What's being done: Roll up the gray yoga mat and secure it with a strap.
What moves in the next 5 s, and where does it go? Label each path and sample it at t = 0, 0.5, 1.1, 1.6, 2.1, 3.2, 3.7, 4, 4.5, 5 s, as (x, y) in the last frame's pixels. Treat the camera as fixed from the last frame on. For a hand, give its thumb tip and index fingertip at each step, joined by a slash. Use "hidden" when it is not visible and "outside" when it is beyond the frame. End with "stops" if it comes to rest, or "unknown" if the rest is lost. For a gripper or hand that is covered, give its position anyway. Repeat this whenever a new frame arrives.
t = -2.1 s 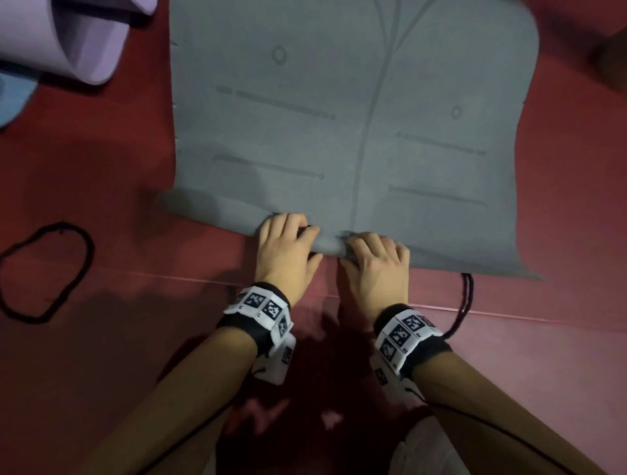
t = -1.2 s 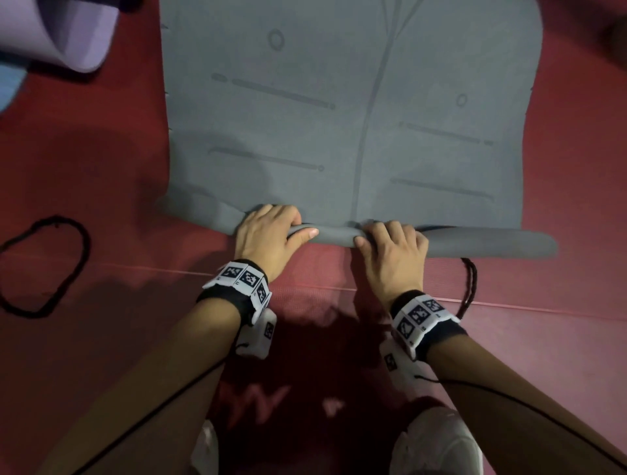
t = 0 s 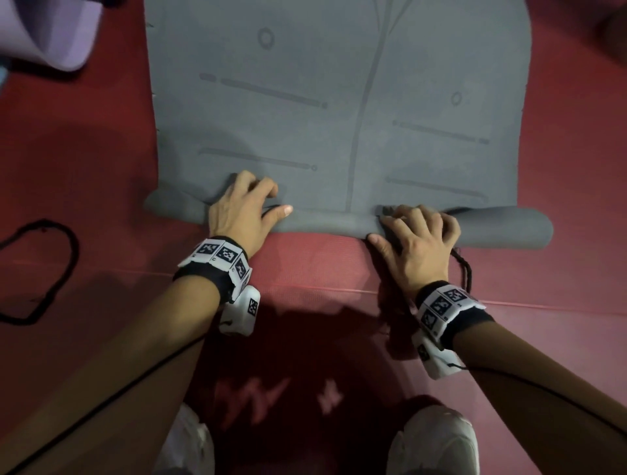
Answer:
gray yoga mat: (339, 118) (343, 117) (344, 113) (347, 103) (347, 95) (347, 100) (347, 109) (349, 107) (350, 90) (350, 78)
left hand: (288, 207)/(272, 198) (289, 218)/(278, 207) (295, 206)/(284, 195) (295, 186)/(286, 180) (312, 171)/(303, 170) (319, 206)/(307, 199) (317, 201)/(306, 191) (314, 192)/(303, 183) (310, 184)/(298, 168) (314, 166)/(298, 146)
right hand: (374, 234)/(387, 221) (375, 221)/(382, 210) (368, 207)/(378, 201) (364, 201)/(369, 190) (360, 193)/(370, 178) (348, 211)/(358, 196) (353, 211)/(364, 191) (353, 194)/(365, 181) (368, 176)/(377, 169) (364, 163)/(375, 149)

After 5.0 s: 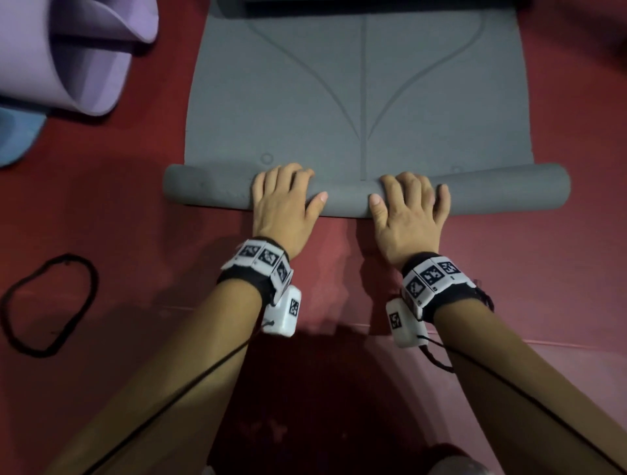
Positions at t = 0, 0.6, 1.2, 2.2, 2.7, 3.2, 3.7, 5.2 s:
gray yoga mat: (361, 113) (361, 96) (356, 150) (362, 132) (370, 109) (363, 101) (366, 90) (369, 136)
left hand: (325, 198)/(310, 178) (343, 184)/(311, 165) (337, 254)/(307, 236) (315, 203)/(311, 209) (314, 177)/(306, 192) (315, 164)/(310, 179) (317, 217)/(323, 176) (322, 196)/(309, 210)
right hand: (376, 194)/(387, 179) (350, 192)/(369, 162) (358, 252)/(367, 232) (371, 206)/(374, 211) (365, 203)/(370, 192) (343, 202)/(363, 171) (362, 215)/(362, 181) (367, 197)/(368, 210)

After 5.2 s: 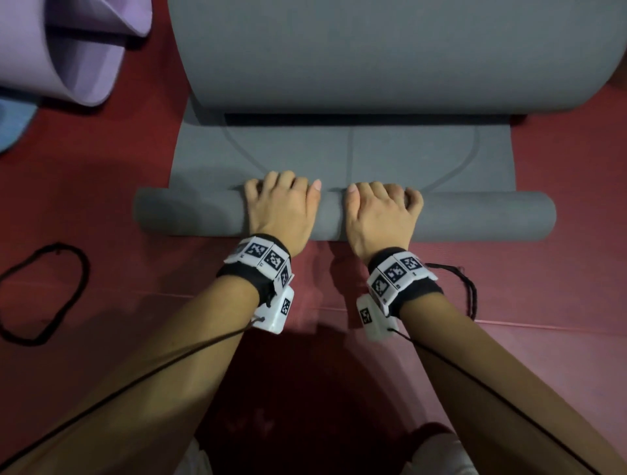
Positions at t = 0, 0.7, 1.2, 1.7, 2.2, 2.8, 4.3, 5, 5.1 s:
gray yoga mat: (358, 127) (358, 102) (359, 98) (362, 148) (365, 140) (360, 118) (364, 127) (366, 112) (365, 109)
left hand: (313, 184)/(301, 200) (334, 182)/(313, 160) (315, 209)/(313, 159) (314, 277)/(317, 236) (320, 220)/(305, 210) (319, 196)/(306, 193) (321, 188)/(304, 207) (323, 166)/(308, 167) (338, 186)/(313, 160)
right hand: (357, 186)/(358, 200) (355, 160)/(358, 175) (342, 206)/(344, 161) (340, 273)/(343, 222) (348, 204)/(358, 176) (357, 176)/(359, 193) (369, 193)/(370, 203) (359, 167)/(363, 168) (355, 154)/(361, 163)

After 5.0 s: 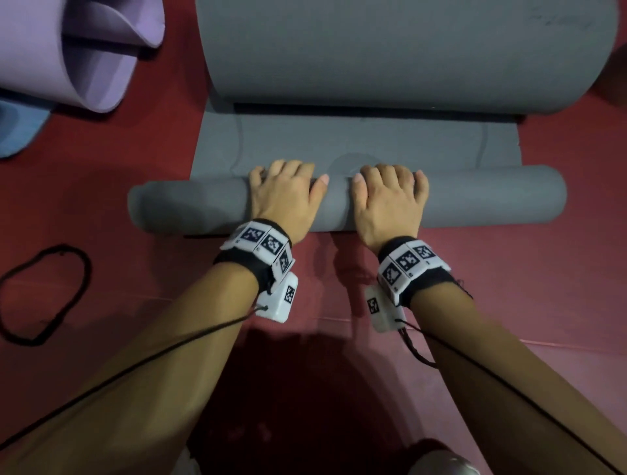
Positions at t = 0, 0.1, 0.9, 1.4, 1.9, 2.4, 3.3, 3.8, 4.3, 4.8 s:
gray yoga mat: (367, 125) (367, 122) (369, 138) (374, 170) (373, 153) (377, 133) (379, 123) (385, 187) (389, 160) (392, 160)
left hand: (324, 177)/(310, 177) (338, 197)/(315, 170) (312, 259)/(316, 208) (337, 282)/(319, 242) (317, 212)/(300, 221) (314, 191)/(304, 200) (322, 237)/(324, 178) (322, 297)/(328, 238) (342, 224)/(316, 233) (338, 202)/(328, 198)
right hand: (359, 179)/(364, 179) (356, 165)/(362, 174) (346, 257)/(347, 204) (354, 238)/(357, 238) (356, 198)/(360, 199) (364, 178)/(368, 197) (357, 164)/(363, 178) (366, 226)/(375, 243) (364, 211)/(378, 177) (372, 182)/(378, 194)

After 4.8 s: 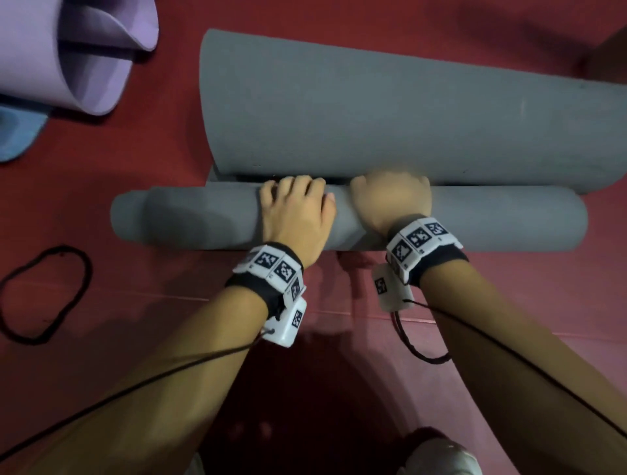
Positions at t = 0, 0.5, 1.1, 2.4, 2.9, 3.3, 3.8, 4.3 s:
gray yoga mat: (382, 155) (381, 131) (361, 170) (362, 130) (357, 164) (362, 198) (368, 165) (360, 153)
left hand: (330, 197)/(321, 193) (330, 241)/(330, 179) (331, 281)/(320, 231) (326, 243)/(315, 166) (321, 259)/(313, 200) (328, 284)/(321, 233) (336, 198)/(310, 213) (340, 195)/(322, 184)
right hand: (363, 177)/(370, 189) (370, 174)/(373, 186) (366, 216)/(373, 226) (358, 155)/(363, 160) (353, 184)/(359, 200) (368, 217)/(377, 231) (366, 188)/(375, 173) (361, 166)/(369, 160)

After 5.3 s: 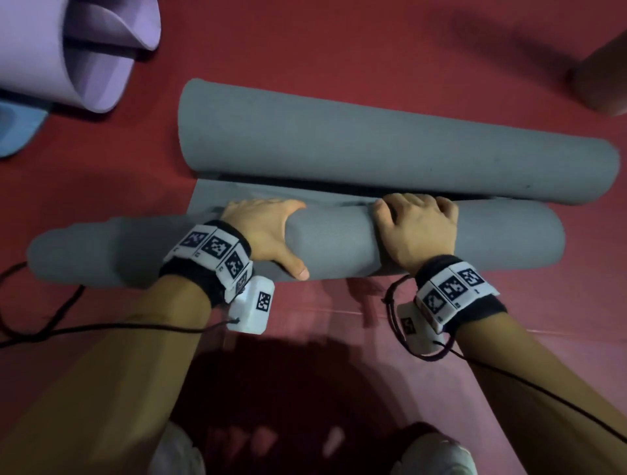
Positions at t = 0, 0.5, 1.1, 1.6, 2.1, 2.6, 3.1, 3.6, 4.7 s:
gray yoga mat: (338, 201) (341, 186) (342, 167) (336, 157) (336, 151) (343, 207) (336, 205) (346, 187) (355, 196)
left hand: (310, 278)/(303, 203) (330, 204)/(301, 212) (317, 180)/(304, 186) (314, 145)/(305, 156) (317, 224)/(313, 145) (325, 287)/(318, 219) (348, 243)/(319, 201) (328, 179)/(309, 189) (331, 190)/(314, 190)
right hand: (382, 202)/(389, 220) (383, 183)/(385, 198) (372, 158)/(381, 144) (364, 146)/(365, 153) (360, 146)/(360, 158) (366, 202)/(368, 218) (355, 196)/(361, 199) (392, 169)/(400, 175) (399, 181)/(406, 166)

